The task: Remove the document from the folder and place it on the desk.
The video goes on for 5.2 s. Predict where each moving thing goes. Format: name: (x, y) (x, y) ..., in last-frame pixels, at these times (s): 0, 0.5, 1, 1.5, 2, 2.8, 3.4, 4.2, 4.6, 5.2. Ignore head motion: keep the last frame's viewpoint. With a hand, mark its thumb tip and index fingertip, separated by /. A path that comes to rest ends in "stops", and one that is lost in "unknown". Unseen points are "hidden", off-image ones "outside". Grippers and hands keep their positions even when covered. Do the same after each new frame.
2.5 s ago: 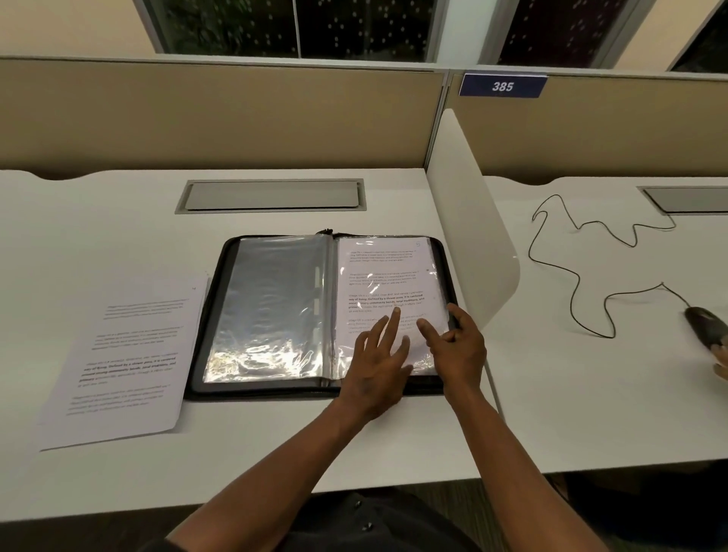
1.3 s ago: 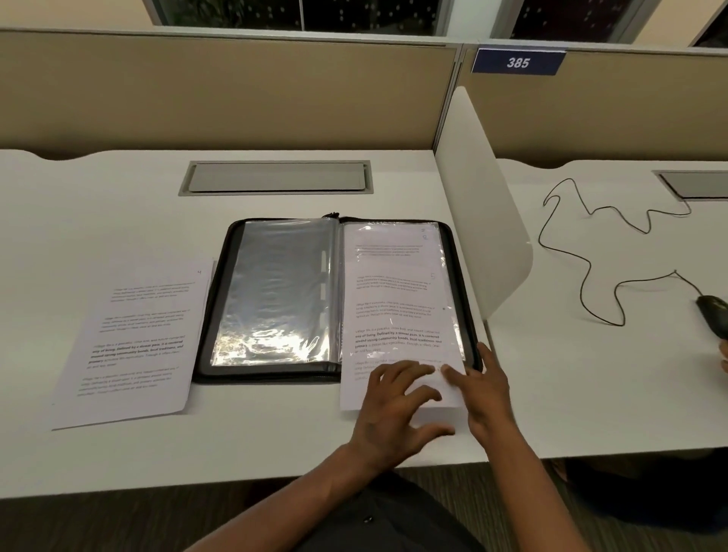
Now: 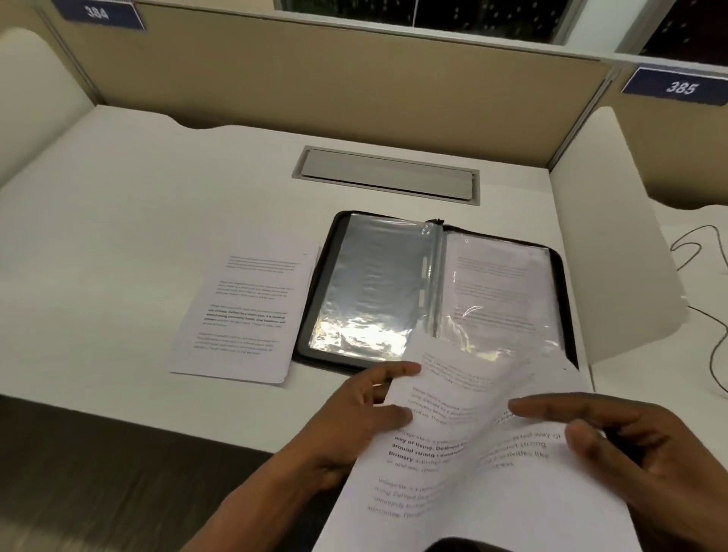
printed paper sheet: (483, 455) (287, 340) (251, 298) (248, 304) stops
printed paper sheet: (500, 294) (500, 294) (500, 294) (500, 294) (500, 294) (500, 294) (500, 294) (500, 294) (519, 315) (511, 317)
clear plastic sleeve: (500, 296) (500, 296) (500, 296) (500, 296) (500, 296) (425, 273) (377, 285) stops
left hand: (398, 414)/(408, 374) (233, 316)/(241, 284) (212, 284)/(212, 272) (207, 292)/(210, 277) (255, 305)/(254, 290) (447, 290)/(410, 248) (344, 300)/(322, 261) (498, 375)/(499, 362) (495, 355)/(498, 349) (491, 384)/(490, 349)
right hand: (562, 455)/(518, 420) (316, 335)/(291, 328) (282, 319)/(281, 304) (265, 332)/(276, 312) (432, 345)/(482, 332) (380, 362)/(382, 332) (524, 381)/(554, 366) (536, 362)/(551, 344) (503, 403)/(498, 377) (516, 386)/(517, 393)

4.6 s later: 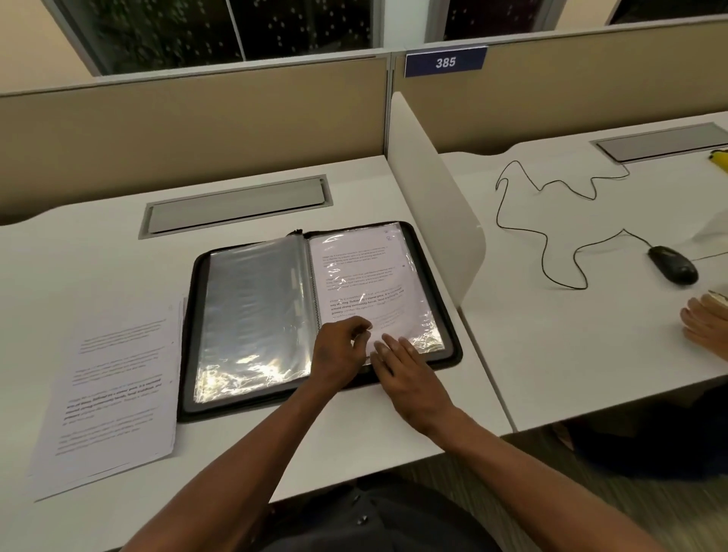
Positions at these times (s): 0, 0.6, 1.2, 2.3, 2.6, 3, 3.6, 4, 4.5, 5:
printed paper sheet: (370, 289) (365, 294) (373, 359) (400, 398) (312, 355) (176, 357) (123, 383) (128, 385) (111, 387) (111, 387)
clear plastic sleeve: (372, 293) (365, 295) (356, 294) (356, 294) (356, 294) (356, 294) (356, 294) (356, 294) (356, 294) (364, 293)
left hand: (367, 332)/(368, 326) (364, 360)/(358, 329) (349, 445)/(364, 429) (327, 406)/(327, 384) (223, 366)/(211, 337) (92, 387)/(75, 364) (43, 412)/(32, 393) (48, 419)/(37, 402) (122, 387)/(105, 367) (293, 357)/(289, 340)
right hand: (393, 371)/(379, 350) (394, 352)/(394, 358) (412, 383)/(429, 368) (413, 422)/(394, 381) (336, 337)/(328, 330) (206, 352)/(207, 352) (156, 382)/(164, 384) (174, 363)/(177, 376) (316, 335)/(332, 319) (369, 342)/(394, 315)

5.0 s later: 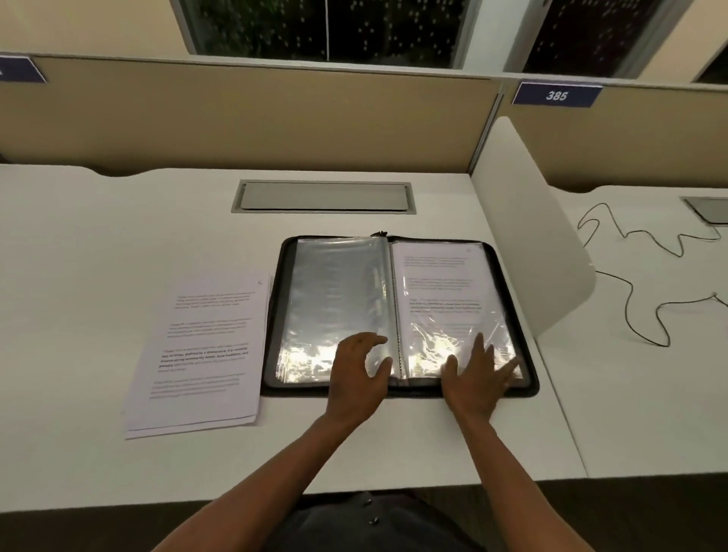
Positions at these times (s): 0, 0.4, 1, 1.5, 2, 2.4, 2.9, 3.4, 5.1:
printed paper sheet: (449, 305) (449, 305) (449, 305) (450, 301) (451, 300) (451, 299) (452, 306) (458, 328) (254, 466)
clear plastic sleeve: (452, 307) (381, 272) (337, 302) stops
clear plastic sleeve: hidden (457, 309) (457, 309) (455, 306) (456, 306) (459, 307) (464, 308) (458, 309) (429, 320)
left hand: (392, 357)/(388, 339) (404, 310)/(372, 295) (347, 330)/(314, 302) (449, 359)/(445, 336) (443, 352)/(444, 340) (458, 367)/(466, 332) (462, 371)/(461, 377) (488, 392)/(485, 392) (195, 444)/(200, 398)
right hand: (452, 356)/(479, 335) (393, 355)/(400, 316) (459, 365)/(476, 344) (483, 328)/(520, 311) (488, 335)/(510, 320) (489, 337)/(513, 313) (506, 341)/(528, 322) (507, 356)/(530, 347) (189, 520)/(232, 404)

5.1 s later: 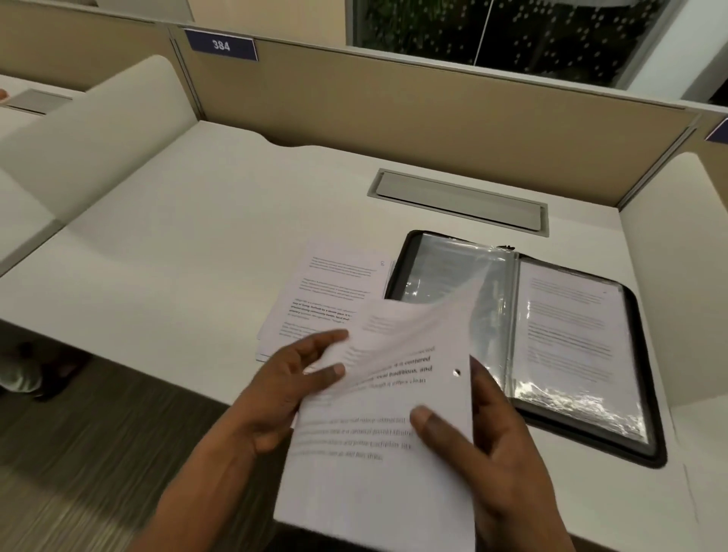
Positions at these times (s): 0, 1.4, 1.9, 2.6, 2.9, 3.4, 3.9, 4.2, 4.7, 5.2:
printed paper sheet: (387, 415) (329, 308) stops
clear plastic sleeve: (574, 345) (574, 345) (579, 342) (524, 294) (464, 305) (455, 305) stops
left hand: (347, 378)/(348, 343) (276, 312)/(282, 290) (345, 329)/(345, 310) (515, 329)/(483, 305) (450, 334)/(432, 310) (555, 394)/(555, 374) (607, 438)/(605, 413) (620, 435)/(620, 400) (608, 428)/(599, 387) (600, 418)/(596, 423)
right hand: (400, 426)/(427, 349) (368, 327)/(372, 322) (534, 379)/(587, 381) (493, 375)/(502, 340) (566, 398)/(606, 378) (591, 394)/(628, 372) (644, 380)/(670, 367) (647, 372)/(666, 365) (652, 368)/(665, 361) (644, 384)/(674, 385)

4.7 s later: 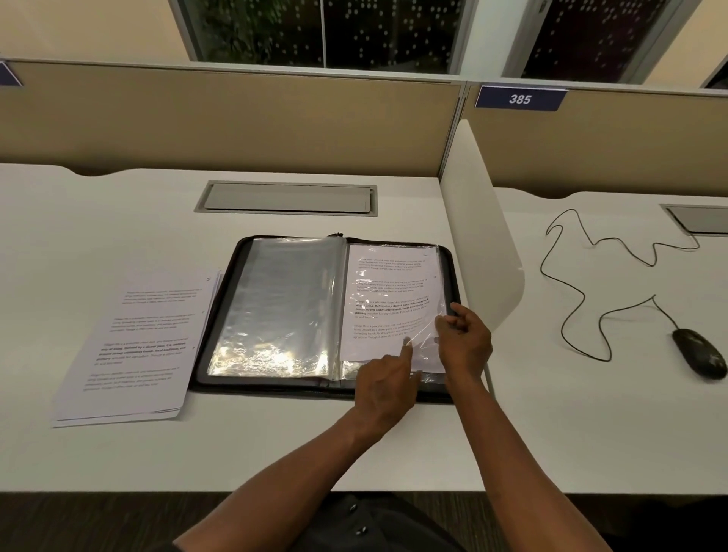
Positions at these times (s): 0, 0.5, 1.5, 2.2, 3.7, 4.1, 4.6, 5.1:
printed paper sheet: (391, 303) (391, 317) (383, 421) (342, 486) (149, 345) (140, 344) stops
clear plastic sleeve: (394, 307) (393, 310) (392, 310) (392, 310) (392, 310) (393, 311) (373, 298) (289, 300)
left hand: (418, 382)/(406, 347) (409, 375)/(403, 382) (332, 407)/(328, 401) (261, 487)/(276, 434) (86, 370)/(74, 342) (157, 385)/(145, 357) (316, 330)/(304, 307) (262, 322)/(239, 291)
right hand: (438, 318)/(449, 308) (432, 334)/(463, 327) (383, 478)/(386, 430) (359, 431)/(339, 446) (177, 341)/(193, 322) (368, 373)/(406, 358) (323, 352)/(349, 324) (387, 363)/(399, 341)

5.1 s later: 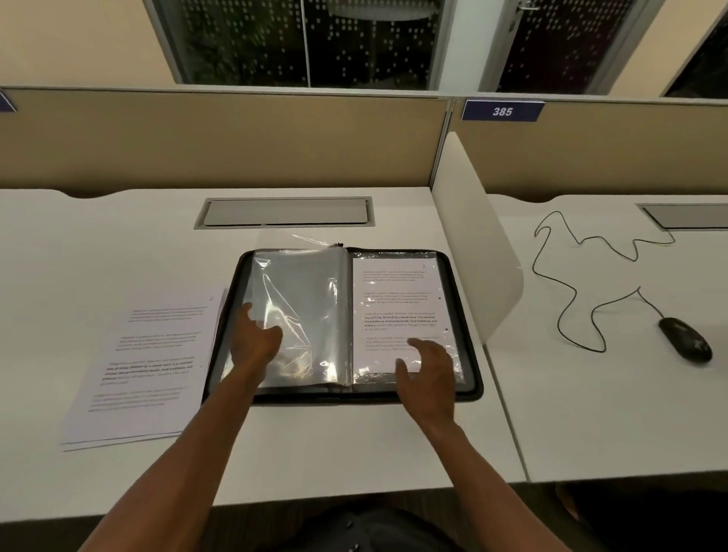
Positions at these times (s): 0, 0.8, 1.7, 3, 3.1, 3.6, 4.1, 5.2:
printed paper sheet: (400, 314) (399, 315) (402, 309) (418, 375) (421, 382) (421, 458) (408, 456) (169, 367)
left hand: (275, 331)/(250, 303) (409, 389)/(403, 374) (387, 372)/(400, 354) (429, 443)/(429, 435) (433, 458)/(433, 449) (374, 440)/(364, 423) (339, 458)/(349, 435) (96, 379)/(93, 353)
right hand: (399, 364)/(409, 342) (446, 344)/(457, 335) (424, 356)/(456, 331) (484, 377)/(483, 373) (474, 389)/(480, 378) (465, 462)/(460, 405) (412, 449)/(416, 420) (209, 364)/(205, 353)

